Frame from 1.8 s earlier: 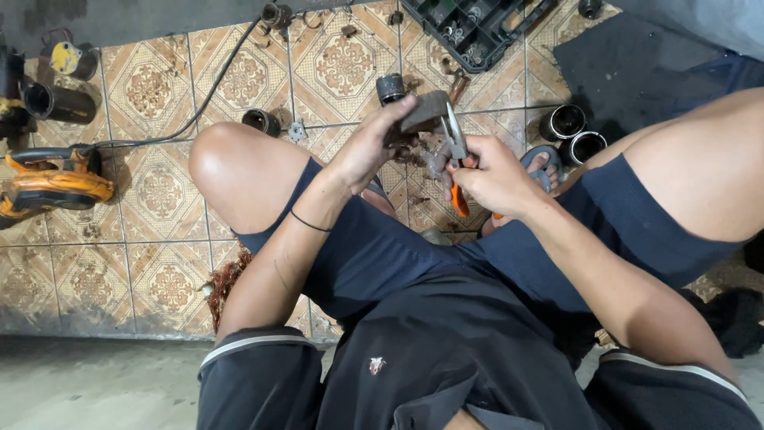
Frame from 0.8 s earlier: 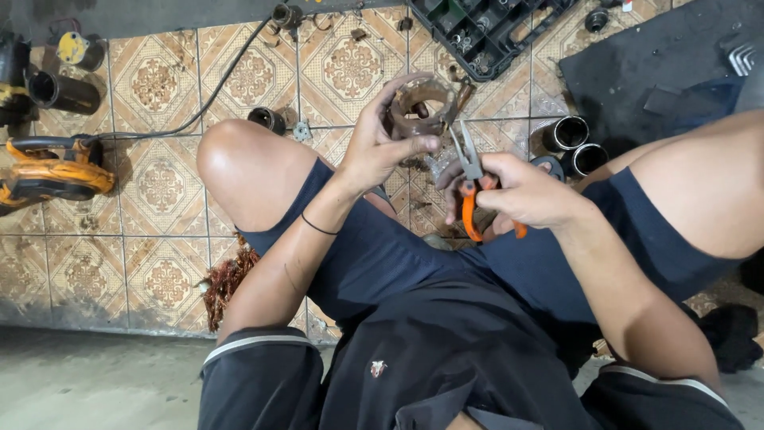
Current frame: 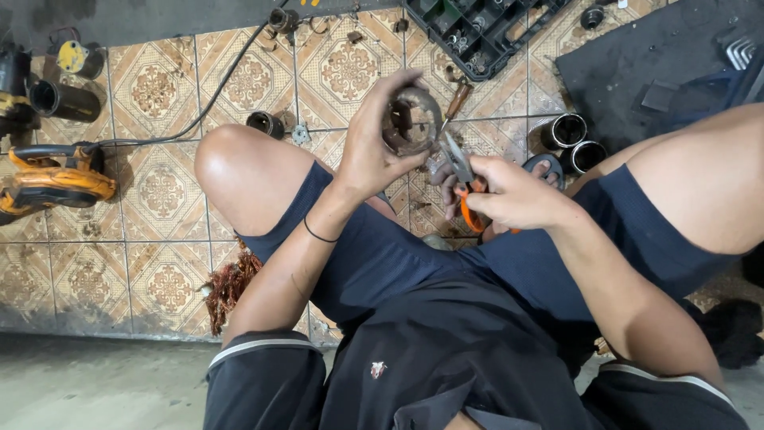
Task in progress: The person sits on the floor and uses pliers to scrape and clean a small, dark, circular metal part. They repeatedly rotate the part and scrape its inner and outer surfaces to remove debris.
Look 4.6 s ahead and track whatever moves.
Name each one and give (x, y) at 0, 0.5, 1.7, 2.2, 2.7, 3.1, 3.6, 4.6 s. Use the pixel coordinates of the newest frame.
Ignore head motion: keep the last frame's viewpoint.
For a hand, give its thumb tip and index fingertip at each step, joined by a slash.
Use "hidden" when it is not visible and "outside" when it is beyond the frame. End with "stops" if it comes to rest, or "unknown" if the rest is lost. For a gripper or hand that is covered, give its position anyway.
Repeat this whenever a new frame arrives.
dark circular metal ring: (411, 121) (413, 129) (393, 157) (391, 176) (386, 183) (392, 158) (399, 123) (413, 136)
orange-handled pliers: (467, 180) (465, 186) (432, 183) (433, 203) (441, 204) (452, 207) (453, 182) (452, 174)
left hand: (431, 143)/(413, 73) (433, 152)/(421, 92) (407, 206)/(419, 140) (400, 221)/(424, 179) (383, 225)/(411, 180) (394, 194)/(416, 132) (418, 147)/(415, 96) (418, 166)/(422, 104)
right hand: (464, 195)/(436, 187) (466, 207)/(445, 205) (434, 197)/(435, 184) (438, 210)/(435, 200) (442, 212)/(441, 203) (428, 221)/(457, 231) (440, 195)/(420, 185) (442, 181)/(451, 192)

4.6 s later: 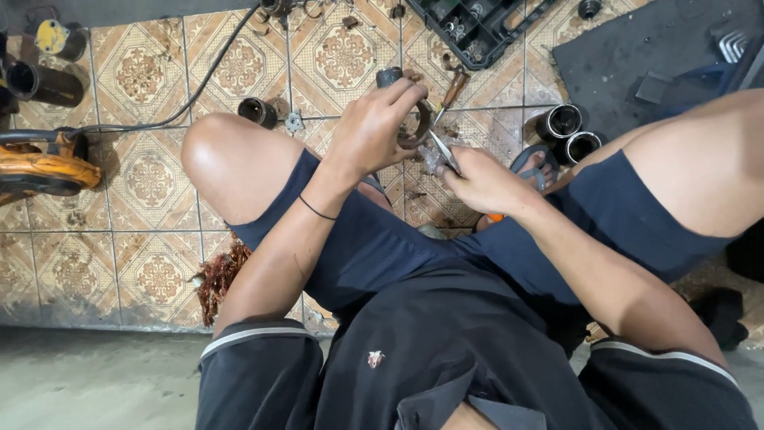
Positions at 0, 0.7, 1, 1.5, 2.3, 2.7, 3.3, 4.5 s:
dark circular metal ring: (412, 123) (409, 131) (406, 140) (415, 105) (386, 116) (403, 109) (411, 117) (386, 138)
orange-handled pliers: (451, 162) (453, 170) (455, 179) (458, 151) (460, 175) (457, 171) (461, 172) (449, 180)
left hand: (417, 154)/(423, 89) (417, 158)/(423, 106) (413, 172)/(435, 118) (427, 118)/(427, 72) (409, 150)/(411, 108) (438, 150)/(430, 75) (443, 158)/(428, 86) (404, 177)/(409, 152)
right hand: (440, 170)/(450, 180) (439, 188)/(459, 193) (440, 195)/(463, 201) (435, 158)/(452, 175) (442, 180)/(446, 184) (435, 178)/(418, 172) (442, 181)/(436, 192) (441, 189)/(443, 182)

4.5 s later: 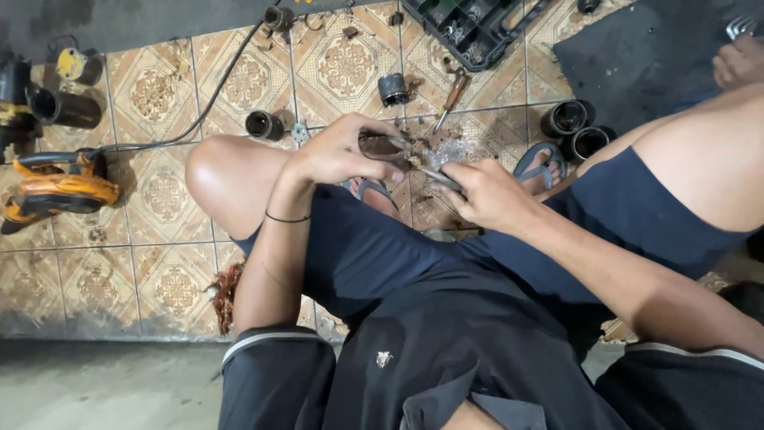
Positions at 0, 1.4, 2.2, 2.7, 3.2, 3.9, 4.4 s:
dark circular metal ring: (383, 143) (404, 137) (370, 269) (402, 221) (411, 99) (399, 104) (390, 81)
orange-handled pliers: (449, 182) (460, 177) (490, 241) (468, 244) (469, 120) (461, 140) (470, 143)
left hand: (401, 180)/(407, 156) (428, 166)/(422, 109) (396, 299)/(398, 258) (432, 240)/(422, 197) (420, 140)/(417, 73) (409, 134)/(419, 88) (410, 101)/(401, 47)
right hand: (441, 190)/(443, 183) (444, 187)/(453, 197) (492, 254)/(493, 247) (452, 258)/(446, 265) (453, 134)/(470, 140) (444, 154)/(444, 163) (457, 151)/(468, 161)

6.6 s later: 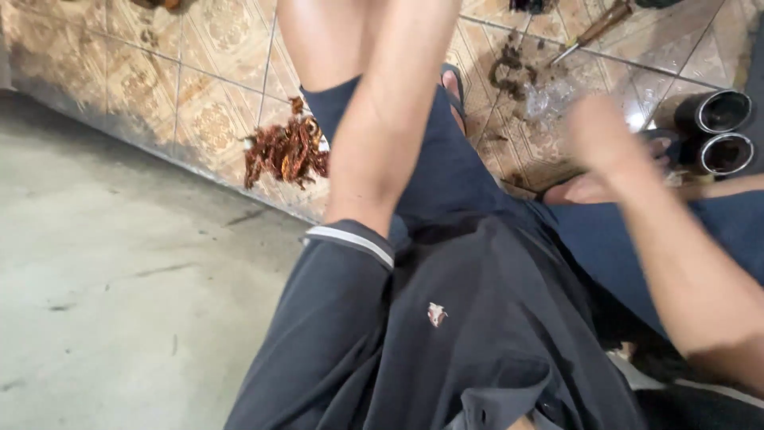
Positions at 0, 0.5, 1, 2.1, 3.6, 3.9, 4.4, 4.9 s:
orange-handled pliers: hidden (569, 171) (644, 118) (663, 37) (639, 46) (634, 52) (625, 40) (615, 41)
right hand: (553, 139)/(564, 135) (584, 187)/(573, 187) (651, 141)/(626, 118) (639, 78)/(648, 57) (610, 60)/(620, 56) (611, 78)/(609, 79) (610, 82)/(627, 44) (596, 79)/(624, 40)

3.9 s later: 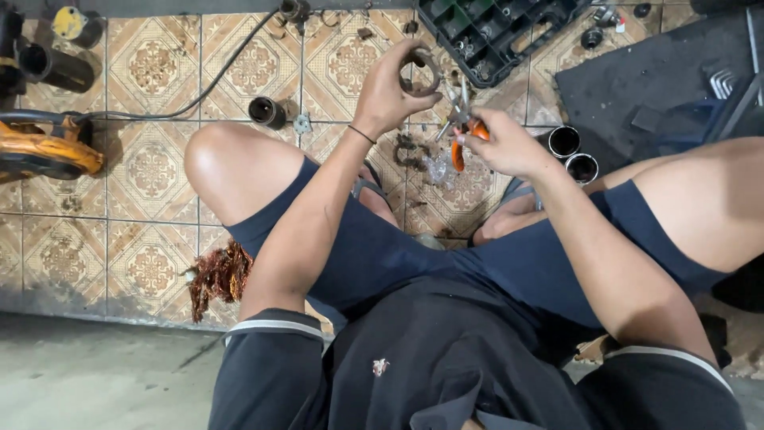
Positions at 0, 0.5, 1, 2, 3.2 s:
dark circular metal ring: (419, 72) (427, 88) (427, 90) (431, 105) (421, 74)
left hand: (439, 97)/(425, 46) (441, 110)/(421, 56) (437, 114)/(420, 61) (429, 105)/(423, 88) (442, 96)/(431, 65)
right hand: (456, 139)/(456, 140) (461, 141)/(461, 116) (453, 141)/(459, 114) (478, 150)/(465, 133) (458, 129)/(460, 125)

